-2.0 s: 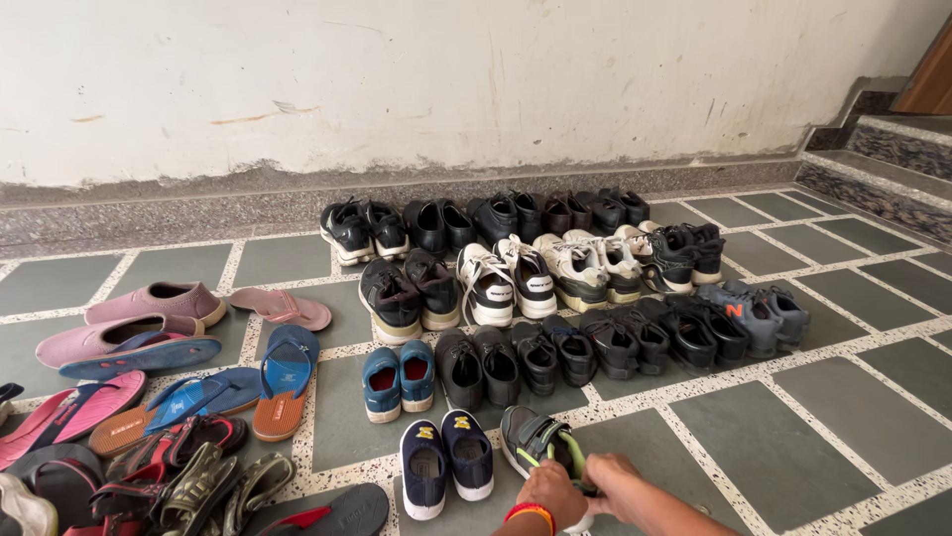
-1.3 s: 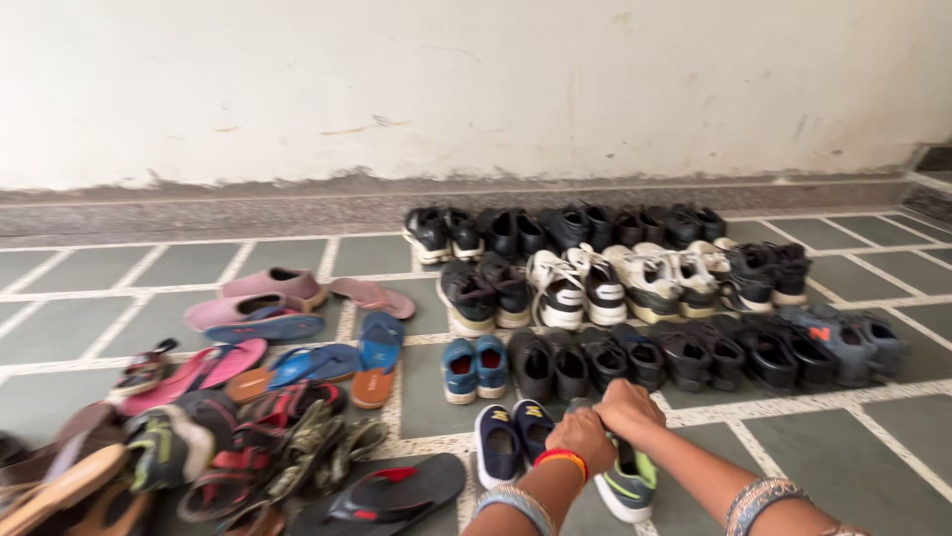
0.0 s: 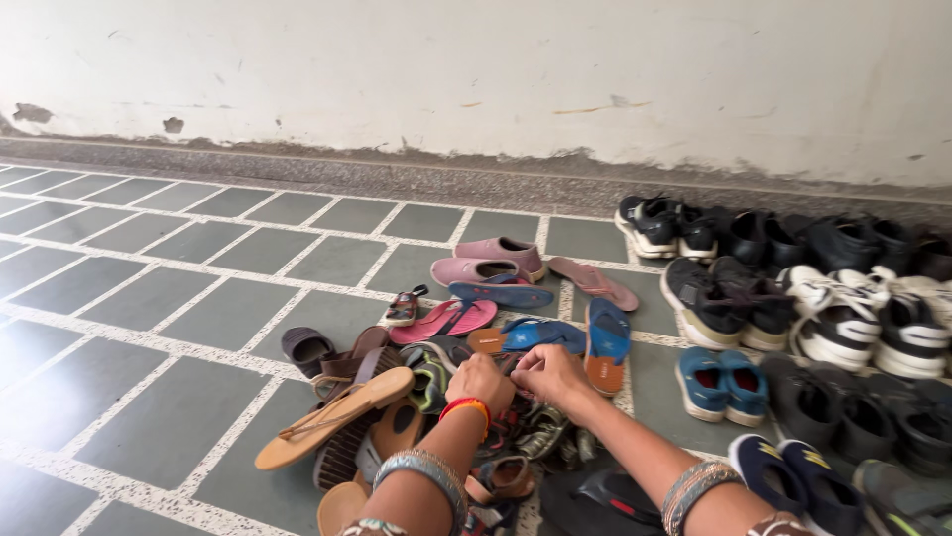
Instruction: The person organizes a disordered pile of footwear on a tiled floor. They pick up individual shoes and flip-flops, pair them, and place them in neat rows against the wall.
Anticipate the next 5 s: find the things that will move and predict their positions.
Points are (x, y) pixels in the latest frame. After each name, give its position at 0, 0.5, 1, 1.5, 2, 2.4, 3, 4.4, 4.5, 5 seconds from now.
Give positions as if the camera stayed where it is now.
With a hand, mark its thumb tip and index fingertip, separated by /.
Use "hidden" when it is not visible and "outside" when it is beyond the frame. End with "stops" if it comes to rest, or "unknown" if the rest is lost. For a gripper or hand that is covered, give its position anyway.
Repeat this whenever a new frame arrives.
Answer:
grey and lime green sneaker: (904, 503) (904, 503) (904, 503) (904, 503) (904, 503) (904, 503) (904, 503) outside outside outside
grey and lime green sneaker: (437, 371) (437, 370) (442, 376) (459, 356) (539, 342) (626, 305) (871, 337) outside outside outside
left hand: (512, 381)/(488, 373) (462, 405)/(427, 399) (441, 394)/(423, 392) (473, 361)/(458, 353) (558, 367)/(548, 349) (648, 354)/(628, 335) (875, 408)/(862, 376) outside outside outside
right hand: (513, 378)/(522, 374) (466, 404)/(472, 393) (468, 401)/(474, 385) (490, 380)/(498, 344) (557, 383)/(559, 351) (645, 357)/(653, 335) (880, 420)/(898, 377) outside outside outside

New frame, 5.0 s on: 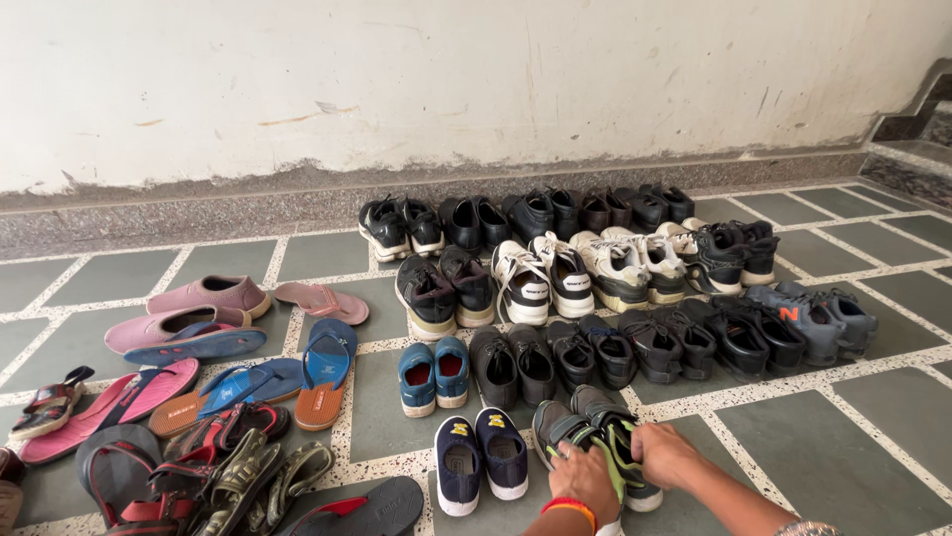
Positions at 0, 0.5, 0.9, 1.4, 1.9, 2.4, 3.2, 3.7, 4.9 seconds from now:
grey and lime green sneaker: (573, 447) (560, 483) stops
mauve slip-on shoe: (176, 328) (176, 328) (176, 328) (176, 328) (176, 328) (176, 328) (176, 328) (176, 328) (208, 301)
left hand: (606, 498)/(586, 459) (562, 425)/(543, 388) (426, 372)/(415, 338) (87, 454)/(119, 390) outside outside outside (4, 364)/outside (145, 339)/(136, 316)
right hand: (658, 475)/(640, 458) (587, 398)/(579, 381) (418, 344)/(416, 337) (105, 405)/(142, 387) outside outside outside (127, 290)/(131, 287) (250, 302)/(230, 293)

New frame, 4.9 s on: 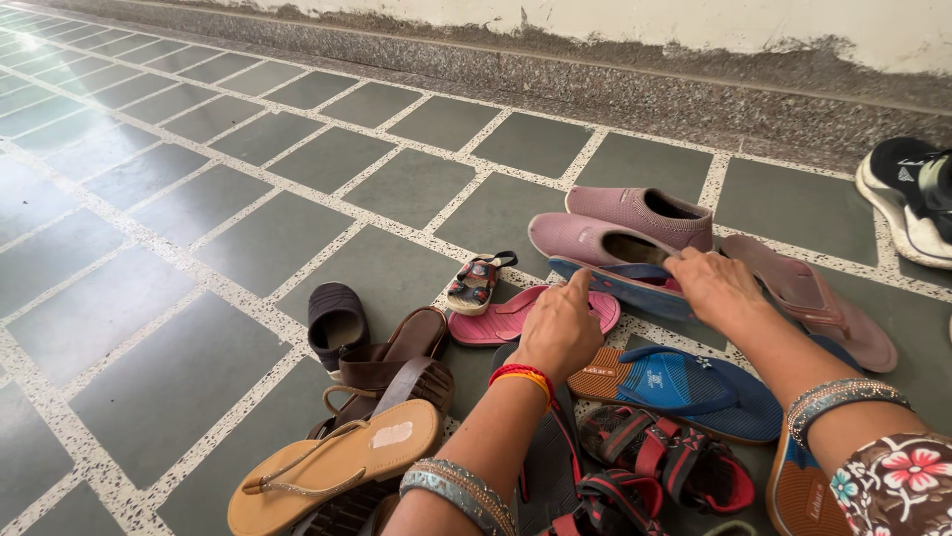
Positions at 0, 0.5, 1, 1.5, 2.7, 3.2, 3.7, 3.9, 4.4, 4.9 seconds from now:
mauve slip-on shoe: (607, 244) (628, 259) (630, 233) (617, 190) hidden hidden hidden hidden hidden hidden
left hand: (589, 317)/(585, 274) (586, 325)/(576, 284) (631, 314)/(574, 247) (694, 247)/(500, 194) unknown
right hand: (695, 295)/(671, 268) (671, 249)/(674, 237) (667, 209)/(680, 188) (632, 174)/(650, 146) unknown

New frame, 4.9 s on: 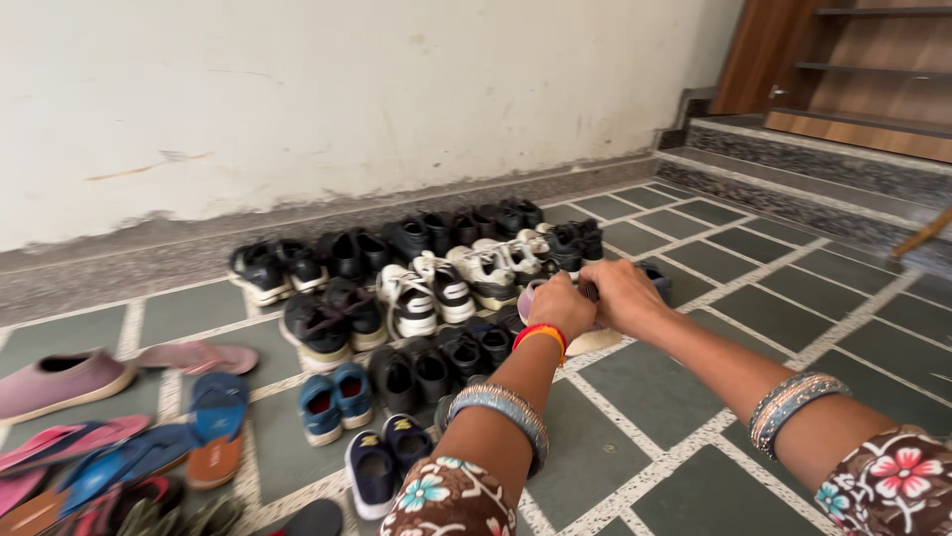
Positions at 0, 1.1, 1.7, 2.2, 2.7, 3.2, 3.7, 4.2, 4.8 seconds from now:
mauve slip-on shoe: (577, 310) (565, 366) (573, 379) (589, 382) (590, 379) (543, 366) (543, 366) (543, 366) hidden
left hand: (589, 311)/(569, 290) (583, 397)/(571, 387) (575, 403)/(567, 397) (582, 408)/(570, 401) (580, 404)/(565, 396) (511, 365)/(502, 357) (352, 350)/(339, 339) (114, 346)/(114, 340) outside
right hand: (591, 319)/(588, 297) (595, 394)/(593, 385) (612, 422)/(618, 406) (629, 424)/(637, 409) (625, 414)/(628, 396) (537, 368)/(538, 348) (362, 347)/(368, 332) (127, 355)/(134, 347) outside

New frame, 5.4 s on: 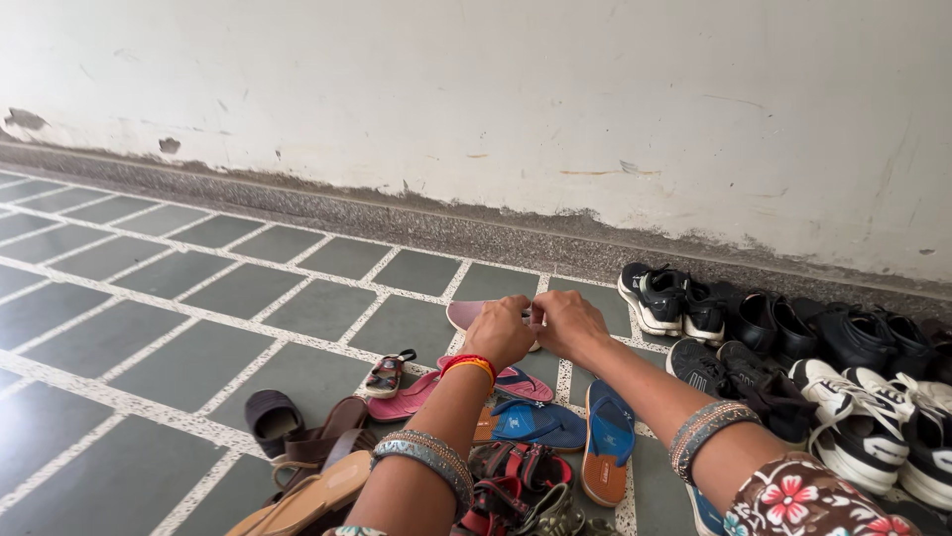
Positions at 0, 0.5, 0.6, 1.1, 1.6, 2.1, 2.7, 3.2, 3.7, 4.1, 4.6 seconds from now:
mauve slip-on shoe: (472, 314) (472, 314) (472, 314) (472, 314) (472, 314) (472, 314) (527, 327) (553, 319) (527, 291) (502, 296) (610, 346)
left hand: (531, 329)/(528, 306) (530, 314)/(526, 291) (534, 316)/(529, 300) (530, 349)/(522, 322) (523, 372)/(514, 363) (533, 403)/(522, 394) (534, 395)/(514, 374) (576, 355)/(552, 338) (573, 320)/(544, 300) (564, 337)/(536, 304) (673, 385)/(652, 352)
right hand: (535, 328)/(541, 325) (546, 322)/(547, 315) (548, 325)/(547, 318) (544, 344)/(542, 313) (532, 355)/(533, 316) (539, 354)/(536, 313) (550, 349)/(551, 336) (582, 331)/(586, 319) (568, 308)/(571, 297) (553, 318)/(564, 312) (668, 379)/(679, 363)

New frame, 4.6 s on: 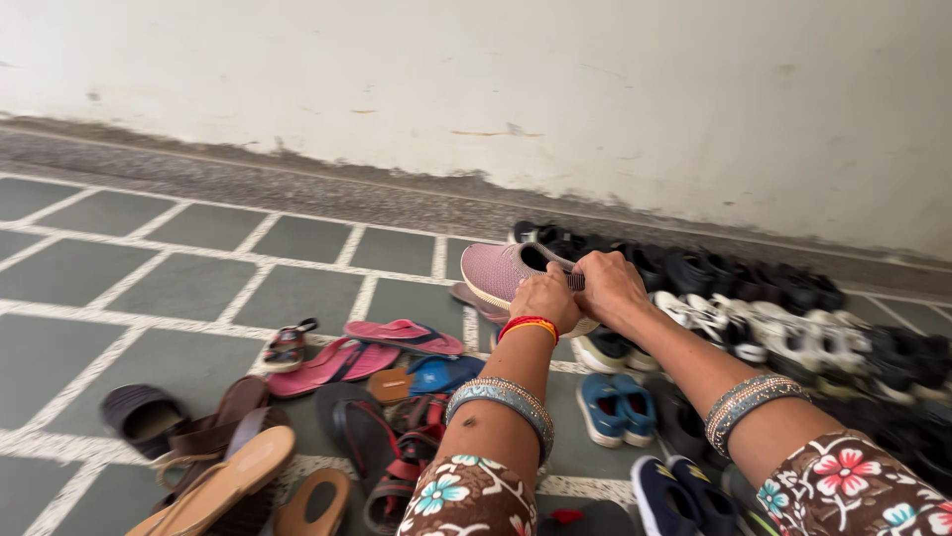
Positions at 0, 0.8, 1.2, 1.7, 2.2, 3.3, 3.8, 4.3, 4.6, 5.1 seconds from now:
mauve slip-on shoe: (518, 277) (851, 377) outside outside outside outside outside outside outside hidden
left hand: (572, 303)/(552, 279) (832, 379)/(803, 339) (919, 433)/(900, 403) outside outside outside outside outside/(947, 521) (948, 508)/(925, 482) (875, 445)/(854, 425)
right hand: (570, 296)/(577, 283) (859, 394)/(874, 370) outside outside outside outside outside outside (912, 508)/(915, 500) (832, 436)/(827, 419)

